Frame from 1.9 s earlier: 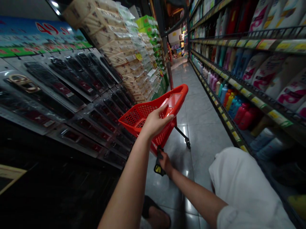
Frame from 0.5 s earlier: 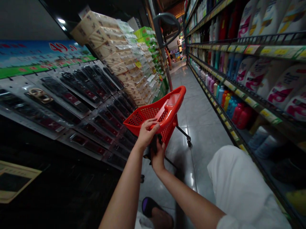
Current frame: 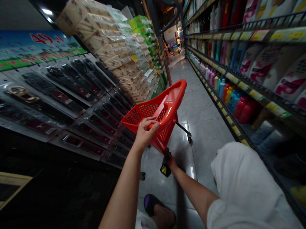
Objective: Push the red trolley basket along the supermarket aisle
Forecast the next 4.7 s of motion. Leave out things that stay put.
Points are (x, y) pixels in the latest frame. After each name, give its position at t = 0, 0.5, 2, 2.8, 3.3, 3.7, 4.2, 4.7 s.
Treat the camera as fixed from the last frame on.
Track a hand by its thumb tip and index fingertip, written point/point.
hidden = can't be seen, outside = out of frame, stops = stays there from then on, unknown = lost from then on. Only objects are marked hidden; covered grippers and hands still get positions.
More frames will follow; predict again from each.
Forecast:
red shopping trolley: (154, 118) (154, 119) (149, 124) (152, 125) (153, 126) (150, 127) (151, 132) (150, 134)
dark grey cleaning cloth: (165, 163) (155, 150) (174, 103) (183, 108) (189, 104) (184, 111) (195, 96) (183, 107)
left hand: (159, 124)/(160, 125) (160, 123)/(162, 122) (160, 125)/(160, 129) (159, 125)/(157, 124) (166, 120)/(162, 121) (168, 121)/(162, 122) (168, 122)/(167, 127) (168, 126)/(170, 130)
right hand: (166, 160)/(164, 152) (156, 146)/(156, 134) (185, 114)/(170, 104) (194, 121)/(177, 111) (198, 118)/(182, 107) (191, 122)/(176, 114) (206, 108)/(191, 96) (191, 115)/(178, 108)

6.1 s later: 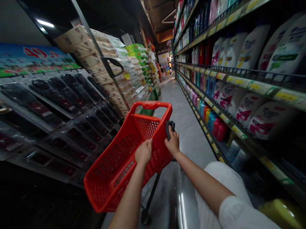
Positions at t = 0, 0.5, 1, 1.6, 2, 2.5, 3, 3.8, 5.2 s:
dark grey cleaning cloth: (170, 128) (165, 122) (166, 135) (162, 136) (164, 143) (167, 154) (167, 153) (167, 151) (160, 120)
left hand: (151, 139)/(151, 144) (150, 139)/(150, 144) (148, 140)/(148, 145) (145, 142)/(144, 146) (144, 142)/(143, 145) (144, 142)/(143, 146) (144, 143)/(143, 146) (144, 143)/(145, 145) unknown
right hand: (168, 140)/(170, 127) (162, 133)/(164, 118) (163, 144)/(166, 131) (160, 146)/(162, 133) (162, 152)/(164, 142) (165, 162)/(168, 151) unknown

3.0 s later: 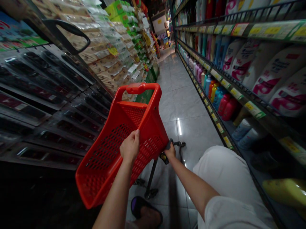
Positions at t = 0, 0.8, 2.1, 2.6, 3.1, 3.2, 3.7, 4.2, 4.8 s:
dark grey cleaning cloth: (166, 137) (166, 136) (153, 103) (155, 104) (150, 114) (145, 125) (159, 109) (157, 110) (149, 129)

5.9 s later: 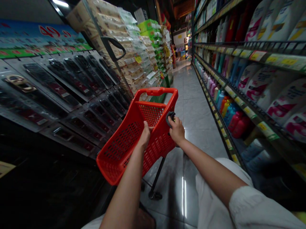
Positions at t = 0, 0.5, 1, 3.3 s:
dark grey cleaning cloth: (170, 118) (172, 129) (168, 123) (170, 141)
left hand: (146, 120)/(162, 129) (147, 121)/(161, 130) (147, 120)/(162, 129) (158, 128)/(160, 129)
right hand: (173, 127)/(168, 117) (174, 134)/(169, 132) (169, 128)/(165, 119) (167, 141)/(170, 130)

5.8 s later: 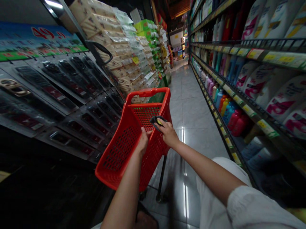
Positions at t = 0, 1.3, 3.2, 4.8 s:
red shopping trolley: (135, 140) hidden (141, 134) (137, 135)
dark grey cleaning cloth: (158, 123) (159, 133) (169, 148) (164, 139)
right hand: (164, 132)/(153, 123) (158, 145)/(157, 130) (167, 152)/(169, 142) (162, 143)/(163, 133)

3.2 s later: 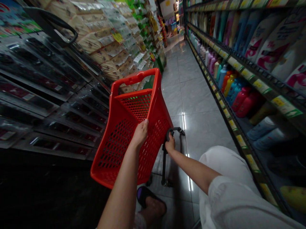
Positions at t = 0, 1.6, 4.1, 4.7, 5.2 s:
red shopping trolley: (132, 130) (128, 132) (126, 132) (128, 128) (127, 130)
dark grey cleaning cloth: (168, 138) (161, 130) (152, 133) (157, 143) (145, 124)
left hand: (149, 118)/(151, 127) (146, 116)/(146, 127) (140, 136)/(148, 134) (141, 129)/(149, 131) (142, 132)/(149, 129)
right hand: (167, 142)/(168, 131) (160, 134)/(160, 123) (153, 141)/(149, 129) (157, 145)/(155, 133) (153, 133)/(141, 122)

